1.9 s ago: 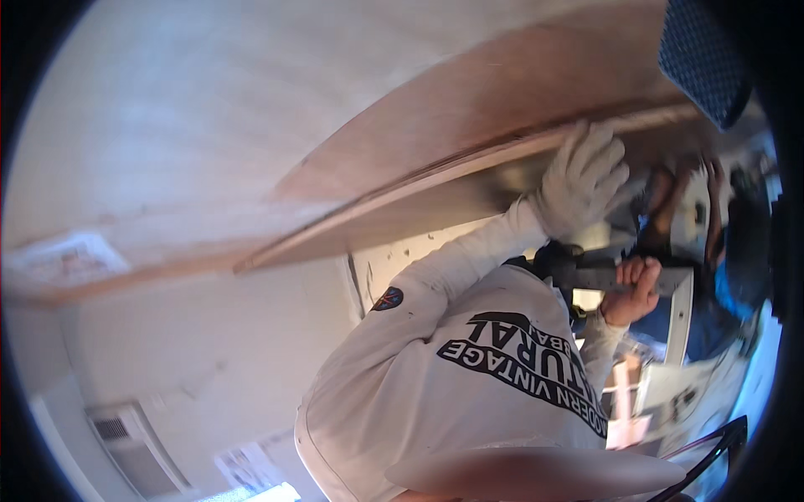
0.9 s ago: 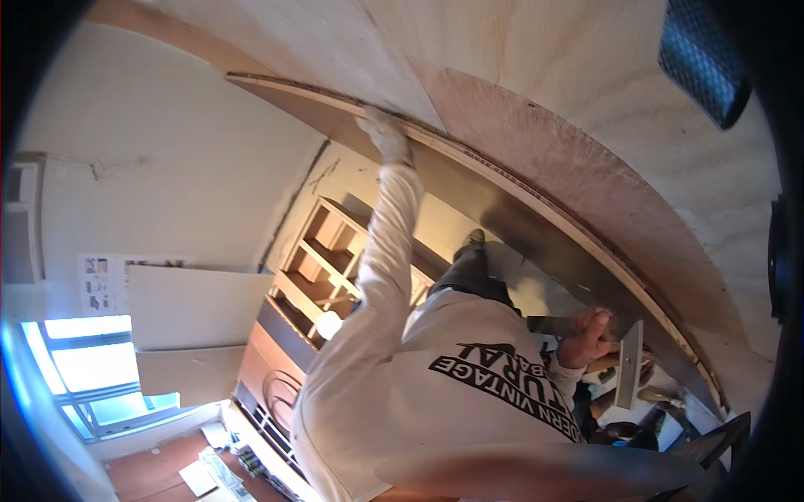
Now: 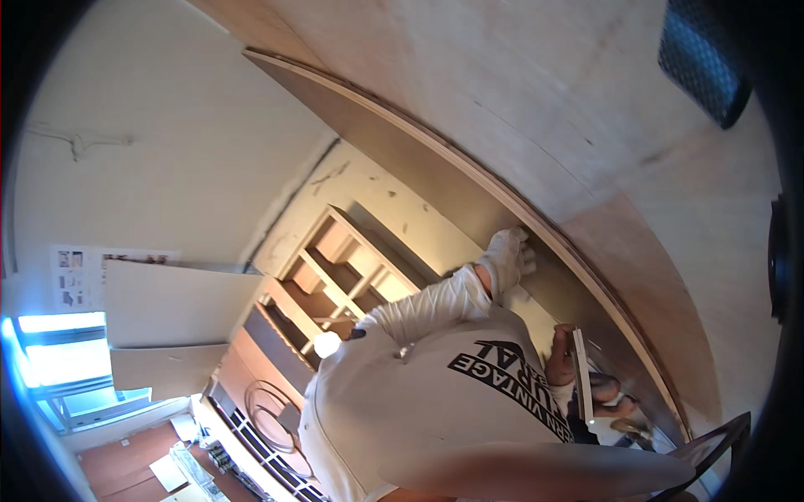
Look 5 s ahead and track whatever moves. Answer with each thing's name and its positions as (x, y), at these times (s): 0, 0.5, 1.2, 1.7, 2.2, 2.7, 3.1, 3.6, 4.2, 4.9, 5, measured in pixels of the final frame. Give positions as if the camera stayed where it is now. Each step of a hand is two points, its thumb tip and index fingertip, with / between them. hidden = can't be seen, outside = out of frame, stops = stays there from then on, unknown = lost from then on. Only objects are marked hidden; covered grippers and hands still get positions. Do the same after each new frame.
metal try square: (579, 364) (530, 305) hidden hidden hidden hidden hidden hidden (375, 202) (310, 272) (319, 280)
left hand: (511, 218)/(521, 223) (340, 97)/(331, 103) (323, 82)/(312, 76) (348, 94)/(342, 84) (345, 92)/(343, 83) (354, 99)/(348, 86) (352, 101)/(346, 90) (296, 82)/(295, 73) (267, 69)/(269, 60) (270, 66)/(274, 58) (275, 69)/(279, 61)
right hand: (558, 331)/(554, 333) (508, 282)/(507, 284) (516, 315)/(518, 318) (525, 279)/(528, 281) (524, 279)/(526, 281) (482, 238)/(484, 240) (450, 200)/(453, 204) (435, 179)/(437, 184) (368, 211)/(368, 215) (293, 272)/(293, 275) (296, 288)/(297, 291)

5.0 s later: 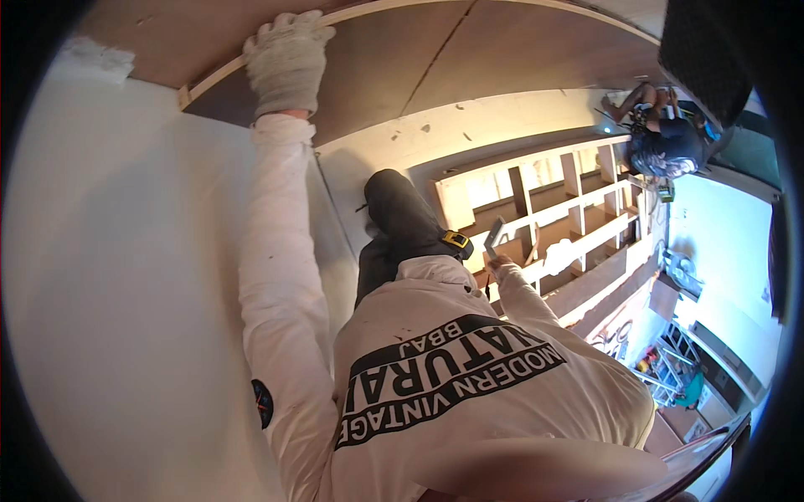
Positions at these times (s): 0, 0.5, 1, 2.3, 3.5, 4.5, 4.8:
metal try square: (494, 238) (504, 215) (499, 250) (512, 220) (495, 169) (490, 193) (490, 220)
left hand: (330, 33)/(318, 18) (323, 26)/(311, 22) (297, 15)/(289, 31) (300, 20)/(290, 33) (295, 14)/(296, 30) (305, 18)/(294, 34) (302, 20)/(295, 34)
right hand: (489, 268)/(491, 269) (491, 234)/(493, 238) (483, 250)/(481, 255) (496, 226)/(495, 230) (487, 187)/(489, 192) (479, 204)/(479, 206) (476, 230)/(475, 236)

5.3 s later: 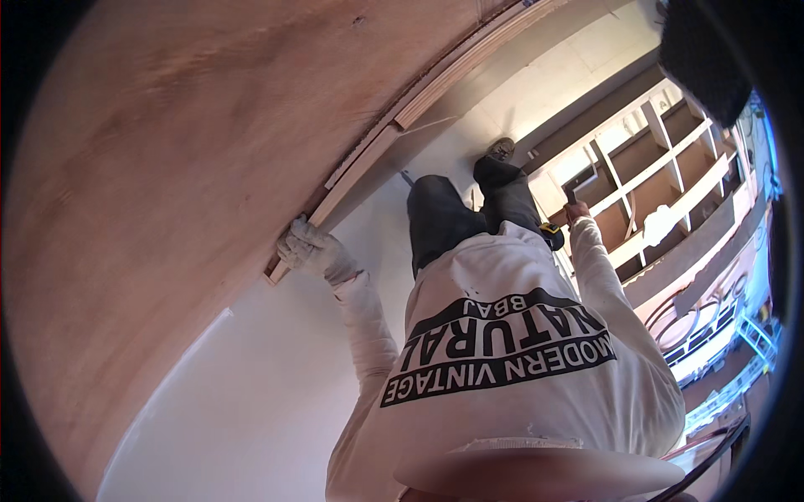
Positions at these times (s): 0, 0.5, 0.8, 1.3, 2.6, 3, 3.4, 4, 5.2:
metal try square: (572, 187) (577, 179) (579, 219) (570, 193) (524, 165) (514, 161) (508, 159) (499, 164) (521, 164)
left hand: (298, 224)/(303, 222) (294, 221)/(296, 220) (292, 217)/(286, 215) (308, 233)/(294, 230) (366, 177)/(331, 180) (364, 147)/(355, 143) (379, 119)/(348, 124) (371, 125)/(351, 122) (352, 107)/(298, 114)
right hand: (561, 202)/(563, 207) (567, 196)/(568, 198) (562, 230)/(564, 236) (559, 217)/(557, 215) (540, 166)/(536, 167) (520, 159)/(511, 160) (516, 160)/(507, 164) (511, 169)/(500, 173) (532, 191)/(515, 174)

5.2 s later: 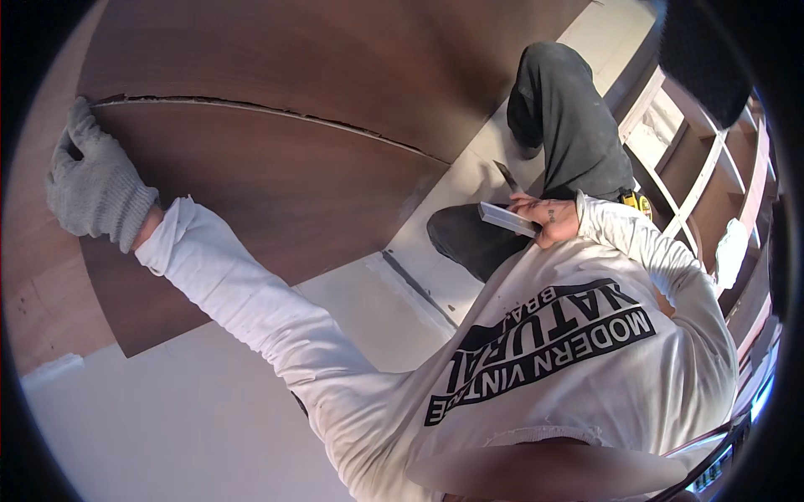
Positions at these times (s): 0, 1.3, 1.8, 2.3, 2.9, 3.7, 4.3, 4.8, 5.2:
metal try square: (518, 203) (479, 188) (437, 163) (393, 164) (328, 141) (331, 141) (298, 130) (268, 124) (254, 119)
left hand: (85, 103)/(75, 130) (259, 104)/(208, 117) (244, 214)/(251, 179) (296, 138)/(288, 127) (233, 128)/(206, 128) (208, 116)/(183, 124) (165, 112)/(141, 123) (137, 111)/(118, 125) (121, 110)/(106, 125)
right hand: (541, 245)/(510, 223) (529, 207)/(516, 206) (544, 198)/(535, 179) (435, 193)/(379, 149) (369, 165)/(336, 133) (356, 150)/(310, 130) (328, 138)/(278, 114) (314, 135)/(259, 113) (299, 133)/(244, 107)

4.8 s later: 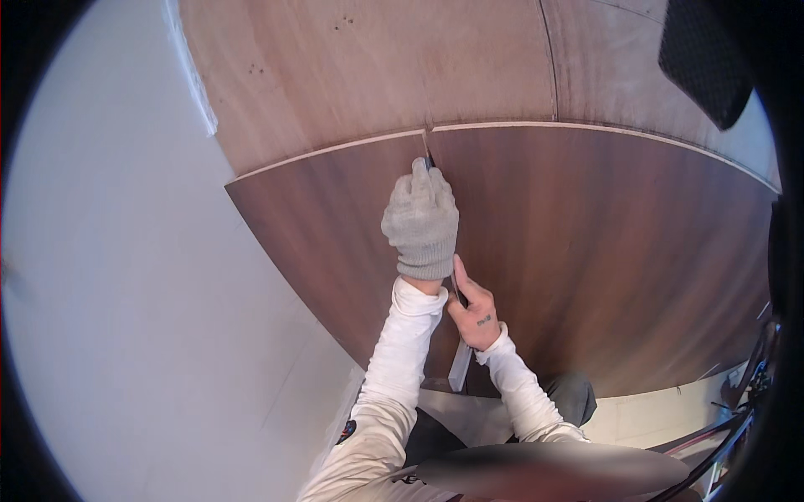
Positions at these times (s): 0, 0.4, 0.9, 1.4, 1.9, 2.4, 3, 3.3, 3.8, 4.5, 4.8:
metal try square: (452, 276) (453, 268) (451, 280) (464, 357) (460, 332) (458, 312) (458, 299) (460, 314) (456, 294) (450, 272) (445, 330)
left hand: (436, 179)/(424, 166) (435, 167)/(423, 158) (437, 178)/(425, 169) (457, 288)/(448, 275) (453, 252)/(445, 242) (449, 229)/(441, 221) (447, 211)/(437, 205) (451, 228)/(441, 221) (444, 205)/(433, 200) (438, 157)/(428, 158) (447, 243)/(439, 238)
right hand: (454, 303)/(454, 259) (452, 294)/(455, 249) (450, 308)/(455, 263) (463, 372)/(468, 341) (456, 357)/(461, 319) (459, 343)/(462, 303) (461, 324)/(464, 283) (462, 337)/(466, 298) (459, 324)/(460, 281) (444, 297)/(453, 247) (438, 358)/(449, 312)

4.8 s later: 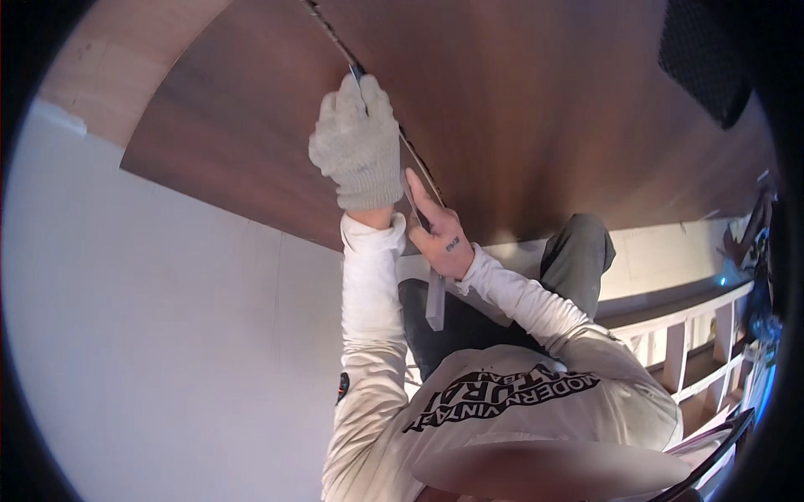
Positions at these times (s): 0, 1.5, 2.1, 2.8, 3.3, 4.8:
metal try square: (410, 195) (450, 216) (552, 169) (499, 151) (395, 113) (508, 277)
left hand: (373, 87)/(361, 85) (428, 181)/(442, 172) outside outside (309, 12)/outside unknown
right hand: (415, 228)/(409, 170) (458, 259)/(456, 225) (529, 205)/(525, 194) (519, 184)/(498, 170) (325, 212)/(392, 184) (495, 278)/(498, 285)

